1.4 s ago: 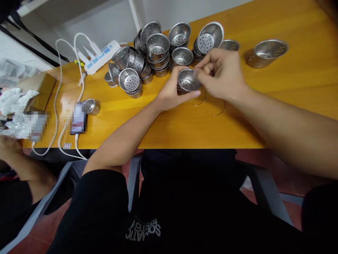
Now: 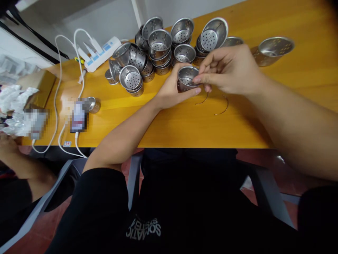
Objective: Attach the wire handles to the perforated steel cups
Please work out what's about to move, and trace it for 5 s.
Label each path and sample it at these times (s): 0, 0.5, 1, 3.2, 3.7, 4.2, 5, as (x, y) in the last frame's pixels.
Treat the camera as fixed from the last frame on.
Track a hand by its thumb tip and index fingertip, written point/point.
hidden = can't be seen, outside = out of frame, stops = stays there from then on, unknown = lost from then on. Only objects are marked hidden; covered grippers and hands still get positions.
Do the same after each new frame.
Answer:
perforated steel cup: (187, 78) (187, 78) (187, 77) (249, 20) (251, 13) (254, 4) (235, 31)
left hand: (197, 92)/(194, 60) (197, 91)/(193, 63) (197, 92)/(193, 65) (191, 85)/(190, 71) (192, 85)/(191, 72) stops
right hand: (195, 85)/(201, 78) (194, 87)/(197, 79) (197, 88)/(197, 75) (251, 28)/(256, 27) unknown

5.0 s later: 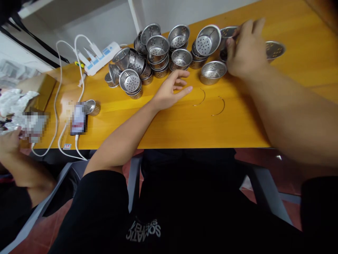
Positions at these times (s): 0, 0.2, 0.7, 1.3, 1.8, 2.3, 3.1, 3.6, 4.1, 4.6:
perforated steel cup: (213, 72) (213, 72) (213, 72) (213, 72) (209, 76) (187, 80) (179, 74) (182, 73) stops
left hand: (190, 88)/(189, 77) (189, 89)/(188, 77) (190, 89)/(188, 78) (190, 90)/(189, 80) (189, 90)/(187, 77) (192, 92)/(190, 65) (192, 85)/(180, 57) (189, 85)/(182, 55) (192, 87)/(181, 58) (193, 87)/(183, 62)

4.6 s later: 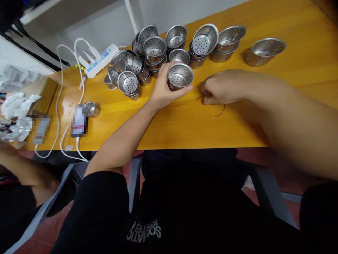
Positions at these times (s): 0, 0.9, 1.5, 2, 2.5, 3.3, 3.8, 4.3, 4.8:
curved wire handle: (202, 97) (204, 66) (207, 59) (197, 65) (192, 69) (191, 78) (192, 72) (188, 75) (178, 75)
left hand: (191, 88)/(180, 63) (187, 89)/(178, 63) (187, 90)/(183, 60) (188, 85)/(181, 59) (194, 90)/(184, 62) (190, 90)/(188, 66) (188, 88)/(185, 65) (188, 86)/(183, 65) (191, 88)/(186, 66)
right hand: (200, 103)/(205, 95) (210, 73)/(209, 65) (211, 67)/(211, 58) (197, 69)/(196, 62) (191, 67)/(189, 65) (194, 84)/(192, 74) (198, 75)/(195, 62) (194, 76)/(186, 75) (191, 94)/(177, 83)

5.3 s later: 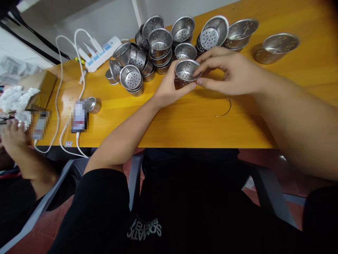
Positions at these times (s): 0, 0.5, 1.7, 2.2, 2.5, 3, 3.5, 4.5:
perforated steel cup: (187, 73) (197, 71) (204, 58) stops
perforated steel cup: (277, 47) (277, 47) (277, 47) (250, 55) (231, 61) (193, 73) (180, 66) (185, 68)
curved wire handle: (229, 109) (229, 109) (212, 98) (194, 74) (194, 74) hidden hidden (206, 93)
left hand: (194, 84)/(189, 59) (189, 81)/(184, 70) (190, 86)/(189, 80) (189, 84)/(188, 74) (189, 84)/(187, 71) (193, 86)/(190, 56) (185, 77)/(175, 50) (189, 81)/(179, 49)
right hand: (198, 84)/(190, 77) (206, 84)/(203, 72) (223, 95)/(223, 88) unknown

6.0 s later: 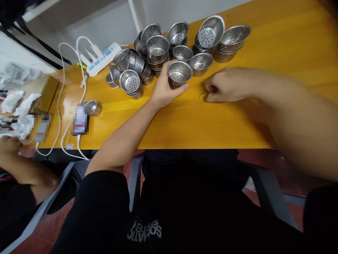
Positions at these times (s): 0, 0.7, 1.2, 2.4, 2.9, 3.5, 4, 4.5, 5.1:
perforated steel cup: (180, 73) (181, 73) (184, 76) (185, 79) stops
curved wire handle: (204, 94) (202, 66) (200, 66) (195, 77) (195, 78) (196, 73) (182, 76) hidden hidden
left hand: (187, 85)/(177, 57) (185, 81)/(176, 53) (191, 86)/(182, 59) (194, 90)/(188, 72) (195, 92)/(191, 68) (193, 90)/(187, 66) (193, 90)/(189, 61) (190, 93)/(185, 67) (185, 90)/(179, 71)
right hand: (205, 100)/(208, 91) (208, 69)/(203, 60) (204, 72)/(201, 64) (200, 82)/(195, 73) (200, 86)/(194, 77) (198, 76)/(192, 72) (193, 95)/(181, 83) (196, 88)/(187, 82) (195, 90)/(190, 83)

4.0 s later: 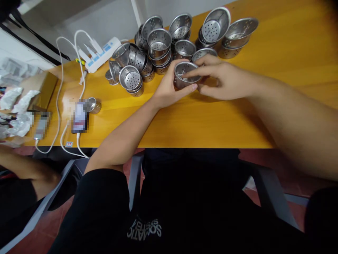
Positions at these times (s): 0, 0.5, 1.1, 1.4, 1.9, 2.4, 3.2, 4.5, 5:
perforated steel cup: (204, 55) (204, 55) (204, 55) (204, 55) (213, 55) (215, 53) stops
perforated steel cup: (187, 75) (186, 77) (188, 76) (187, 72) (189, 63) (188, 57) stops
stack of perforated steel cups: (131, 80) (131, 80) (131, 80) (131, 80) (131, 80) (131, 80) (131, 80) (132, 79) (138, 67)
left hand: (195, 87)/(192, 56) (193, 91)/(187, 63) (187, 87)/(182, 68) (175, 80)/(174, 70) (179, 82)/(179, 71) (179, 81)/(178, 72) (180, 82)/(179, 75) (140, 89)/(129, 82) (147, 77)/(137, 74)
right hand: (196, 93)/(183, 79) (199, 84)/(189, 78) (198, 87)/(192, 79) (198, 91)/(189, 78) (196, 89)/(188, 68) (197, 95)/(192, 64) (196, 95)/(190, 67) (196, 93)/(188, 79) (196, 90)/(189, 83)

